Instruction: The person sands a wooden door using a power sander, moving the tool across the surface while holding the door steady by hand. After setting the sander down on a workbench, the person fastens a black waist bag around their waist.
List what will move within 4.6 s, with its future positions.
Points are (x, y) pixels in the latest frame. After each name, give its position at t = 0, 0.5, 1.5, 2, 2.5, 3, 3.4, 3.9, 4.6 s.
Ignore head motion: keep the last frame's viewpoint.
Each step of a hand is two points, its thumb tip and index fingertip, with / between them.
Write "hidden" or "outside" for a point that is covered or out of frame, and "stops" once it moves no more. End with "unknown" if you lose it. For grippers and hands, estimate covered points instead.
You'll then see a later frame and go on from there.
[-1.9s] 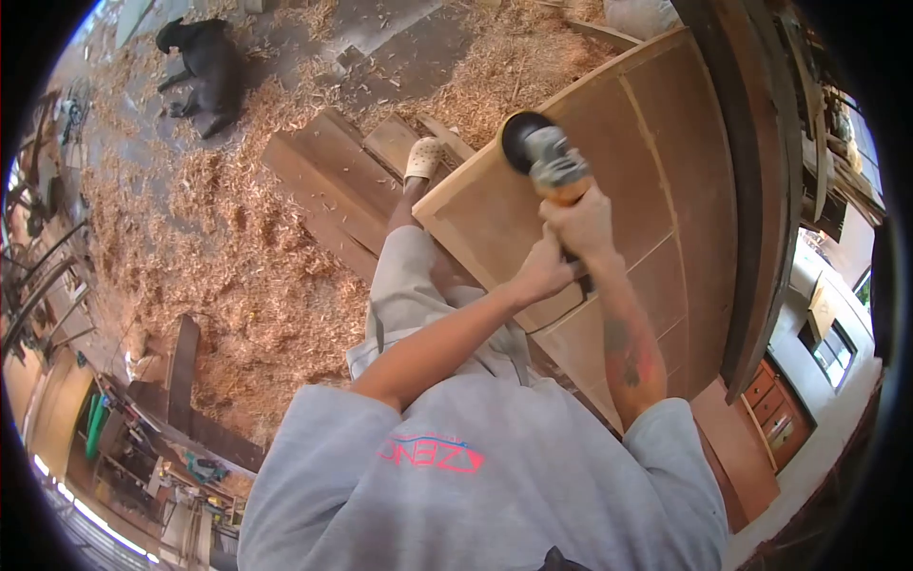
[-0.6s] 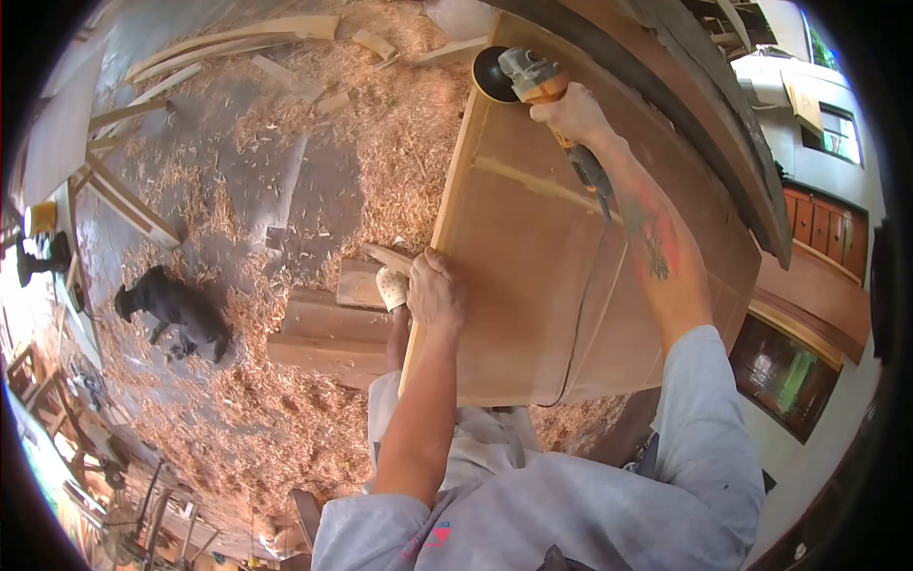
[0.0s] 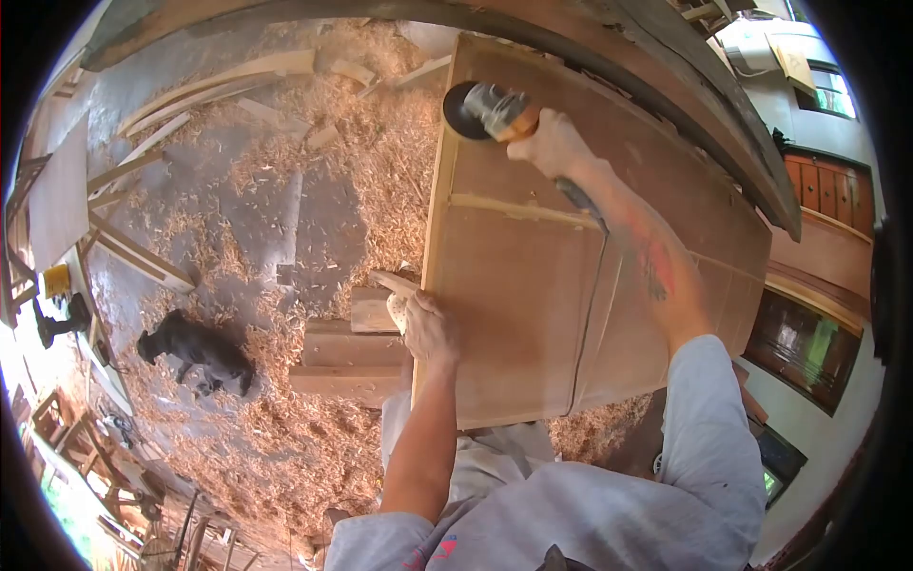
orange and gray power sander: (514, 121) (571, 188) (520, 208) (497, 219) (497, 181) (513, 146) (504, 127) (504, 141) (510, 81)
large wooden door: (599, 243) (619, 260) (608, 294) (606, 286) (599, 283) (605, 276) (604, 275) stops
left hand: (420, 287)/(419, 294) (417, 281)/(413, 285) (425, 342)/(428, 343) (428, 344)/(431, 345) stops
right hand: (514, 147)/(530, 134) (552, 211)/(549, 198) (532, 231)/(535, 186) (512, 240)/(515, 202) (511, 205)/(510, 175) (527, 170)/(529, 144) (514, 153)/(527, 121) (520, 167)/(519, 137) (504, 106)/(517, 101)

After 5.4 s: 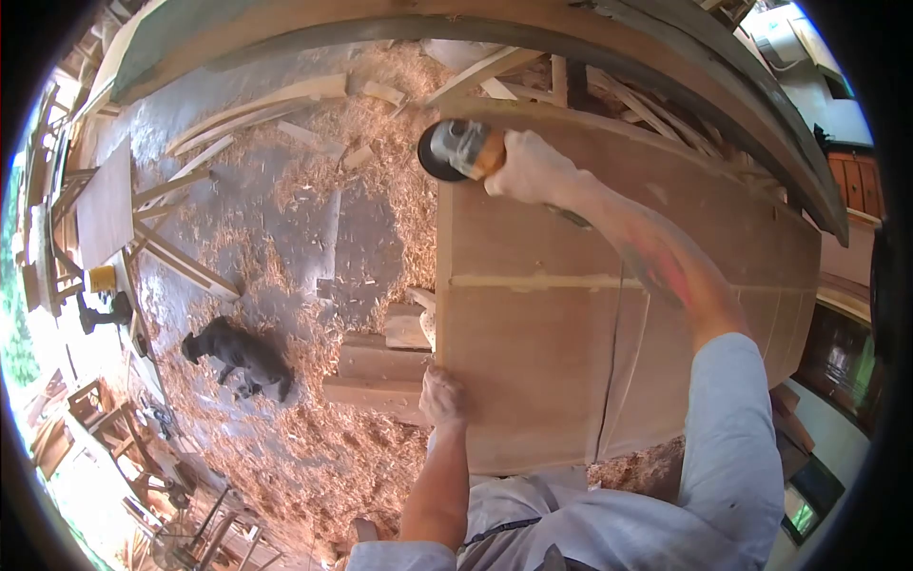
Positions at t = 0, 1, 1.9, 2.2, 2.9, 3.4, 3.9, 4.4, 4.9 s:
orange and gray power sander: (482, 153) (534, 111) (660, 152) (548, 110) (679, 163) (667, 150) (662, 152) (748, 196) (696, 157)
large wooden door: (613, 285) (610, 283) (627, 284) (608, 288) (634, 280) (566, 277) stops
left hand: (434, 363)/(438, 365) (435, 362)/(439, 365) (426, 362)/(433, 367) (425, 363)/(431, 365) (414, 359)/(415, 358) (602, 290)/(595, 259) (601, 293)/(591, 264) (595, 294)/(589, 264) (591, 290)/(587, 261)
right hand: (496, 179)/(510, 154) (520, 133)/(536, 126) (645, 156)/(655, 163) (537, 133)/(552, 127) (671, 178)/(680, 174) (661, 170)/(668, 161) (657, 170)/(662, 167) (741, 200)/(745, 203) (693, 174)/(693, 171)

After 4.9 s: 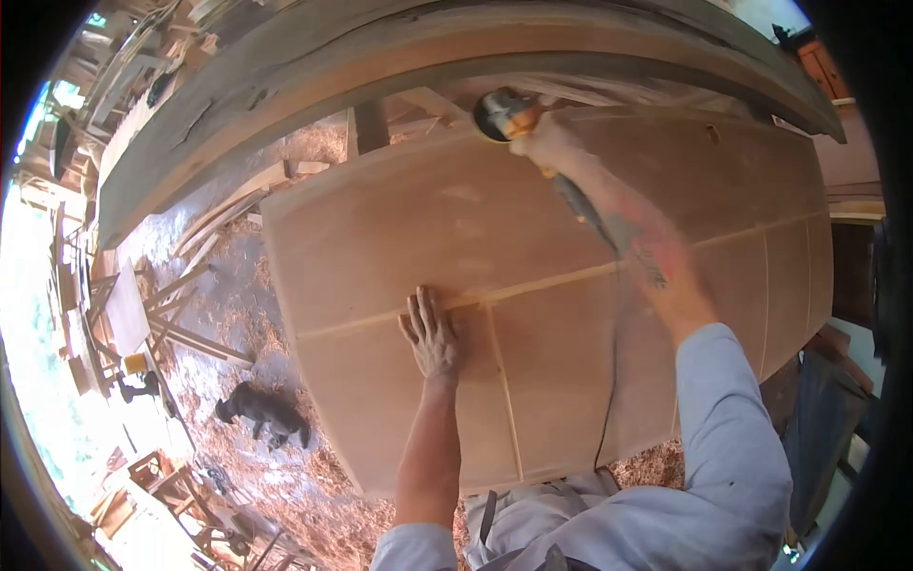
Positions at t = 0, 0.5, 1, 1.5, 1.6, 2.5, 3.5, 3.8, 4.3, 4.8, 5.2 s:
orange and gray power sander: (519, 123) (423, 139) (677, 129) (660, 115) (631, 113) (681, 120) (732, 132) (684, 120) (499, 122) (672, 121) (693, 127)
left hand: (451, 314)/(431, 288) (446, 313)/(430, 287) (475, 290)/(439, 283) (538, 268)/(496, 260) (537, 269)/(498, 260) (527, 274)/(493, 261) (524, 275)/(491, 262) (528, 273)/(495, 259) stops
right hand: (516, 145)/(532, 138) (426, 164)/(442, 146) (671, 141)/(680, 140) (659, 134)/(666, 125) (634, 135)/(636, 123) (679, 135)/(685, 130) (725, 140)/(730, 142) (680, 133)/(685, 131) (509, 146)/(522, 130) (670, 140)/(674, 132) (684, 140)/(685, 140)

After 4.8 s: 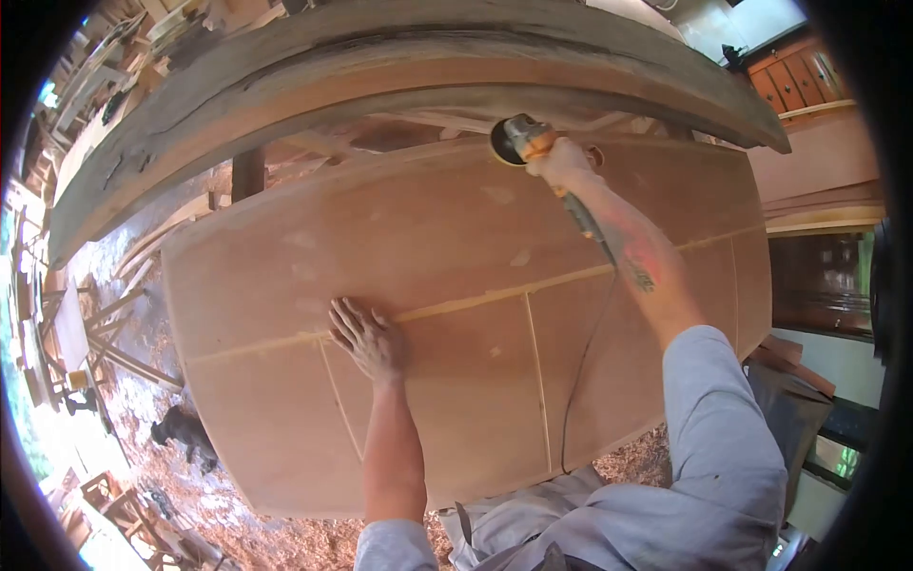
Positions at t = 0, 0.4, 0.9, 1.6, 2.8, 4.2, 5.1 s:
orange and gray power sander: (536, 146) (563, 149) (524, 144) (647, 146) (675, 150) (639, 141) (700, 155)
left hand: (373, 308)/(343, 297) (372, 312)/(341, 300) (364, 312)/(338, 296) (556, 272)/(532, 252) (547, 277)/(527, 255) (592, 263)/(568, 249) (592, 262)/(570, 247)
right hand: (529, 167)/(543, 157) (549, 165)/(556, 165) (523, 164)/(529, 156) (641, 158)/(643, 159) (669, 155)/(672, 156) (644, 160)/(642, 152) (700, 168)/(701, 168)

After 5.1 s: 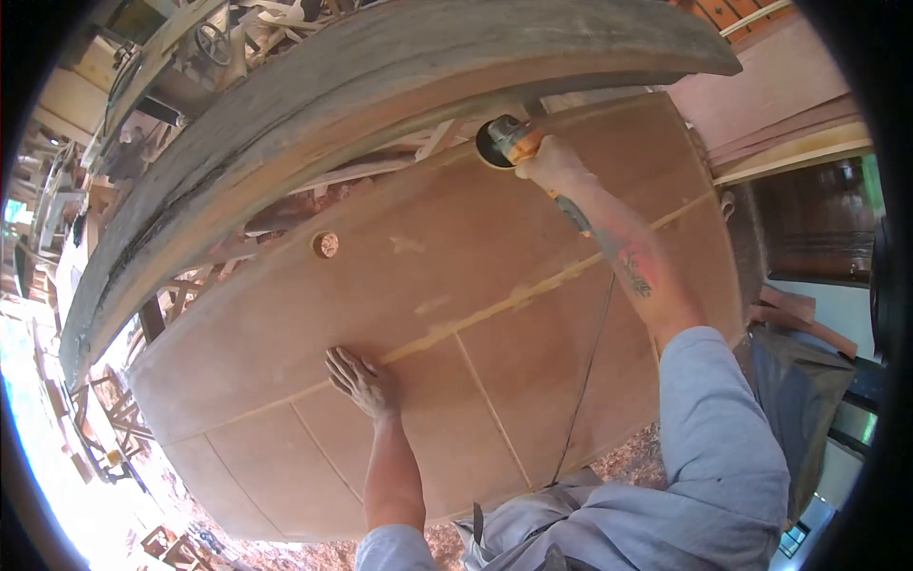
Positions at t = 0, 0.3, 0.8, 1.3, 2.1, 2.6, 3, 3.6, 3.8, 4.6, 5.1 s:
orange and gray power sander: (522, 147) (573, 135) (370, 198) (440, 171) (550, 135) (398, 188) (530, 141) (613, 130) (680, 187) (772, 395) (779, 409)
left hand: (365, 353)/(336, 344) (366, 355)/(336, 344) (369, 354)/(340, 344) (365, 355)/(337, 343) (363, 355)/(334, 345) (364, 355)/(336, 344) (364, 355)/(337, 344) (445, 301)/(414, 287) (443, 302)/(413, 286) (491, 136)/(475, 110) (521, 176)/(500, 154)
right hand: (521, 169)/(536, 162) (565, 155)/(578, 155) (370, 223)/(380, 197) (449, 193)/(466, 180) (550, 155)/(559, 148) (414, 211)/(424, 196) (531, 161)/(545, 149) (607, 146)/(611, 144) (672, 196)/(669, 193) (766, 390)/(770, 379) (771, 407)/(775, 401)

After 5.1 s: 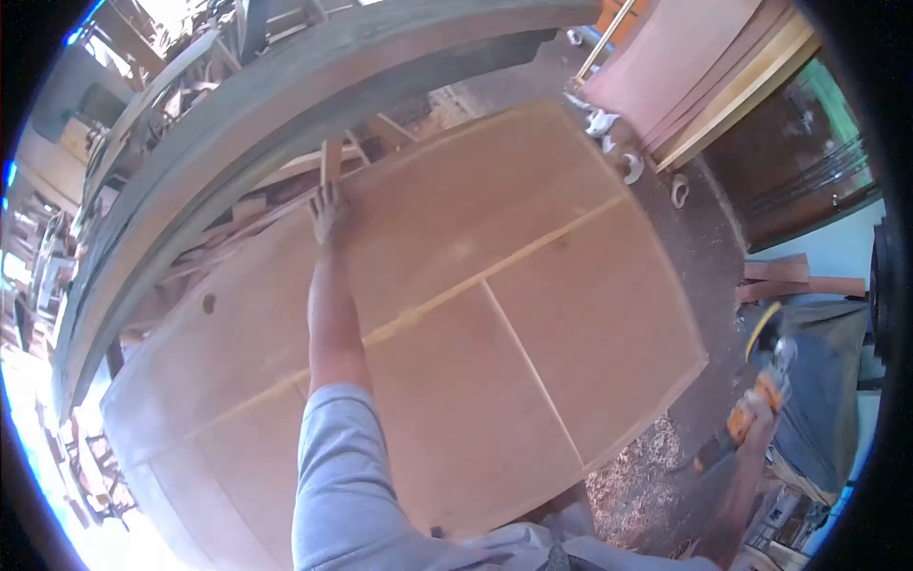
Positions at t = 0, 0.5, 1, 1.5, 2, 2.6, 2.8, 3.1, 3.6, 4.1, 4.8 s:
orange and gray power sander: (765, 388) (618, 204) (378, 176) (408, 153) (526, 115) (573, 102) (552, 103) (458, 135) (314, 203) (458, 143) (394, 164)
left hand: (353, 197)/(335, 182) (354, 333)/(332, 306) (333, 353)/(300, 351) (329, 361)/(296, 355) (325, 358)/(295, 355) (327, 369)/(296, 357) (331, 374)/(300, 362) (328, 361)/(296, 361) stops
right hand: (751, 388)/(755, 378) (603, 224)/(602, 217) (370, 201)/(391, 199) (410, 172)/(429, 164) (518, 130)/(538, 129) (565, 107)/(573, 106) (536, 114)/(537, 113) (452, 151)/(472, 143) (323, 222)/(337, 212) (464, 161)/(483, 152) (395, 186)/(415, 177)

